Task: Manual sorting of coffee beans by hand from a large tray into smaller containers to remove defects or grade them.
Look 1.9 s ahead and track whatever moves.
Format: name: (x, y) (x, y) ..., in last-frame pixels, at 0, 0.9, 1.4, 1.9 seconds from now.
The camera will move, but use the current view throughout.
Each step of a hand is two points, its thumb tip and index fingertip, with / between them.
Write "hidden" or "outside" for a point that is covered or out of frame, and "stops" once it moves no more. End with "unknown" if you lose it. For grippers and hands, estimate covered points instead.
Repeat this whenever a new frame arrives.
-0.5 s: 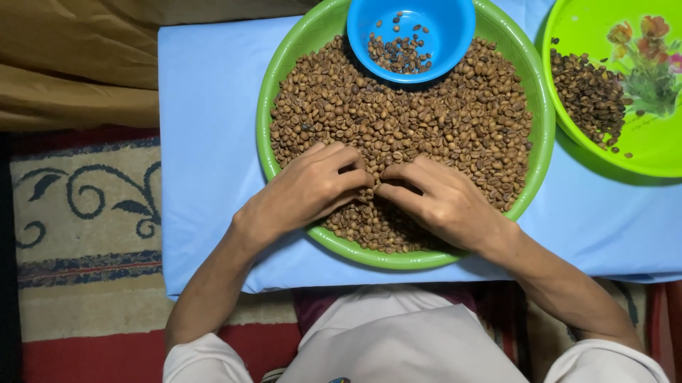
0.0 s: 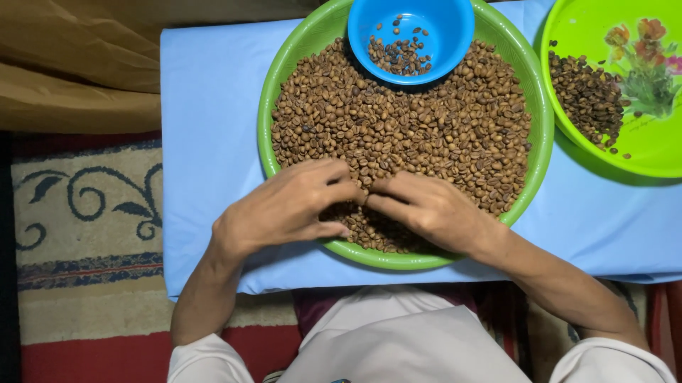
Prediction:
left hand: (344, 229)/(359, 199) (360, 164)/(371, 155) (361, 166)/(368, 138) (363, 168)/(368, 139)
right hand: (384, 208)/(367, 200) (428, 165)/(410, 152) (433, 159)/(409, 126) (424, 169)/(407, 131)

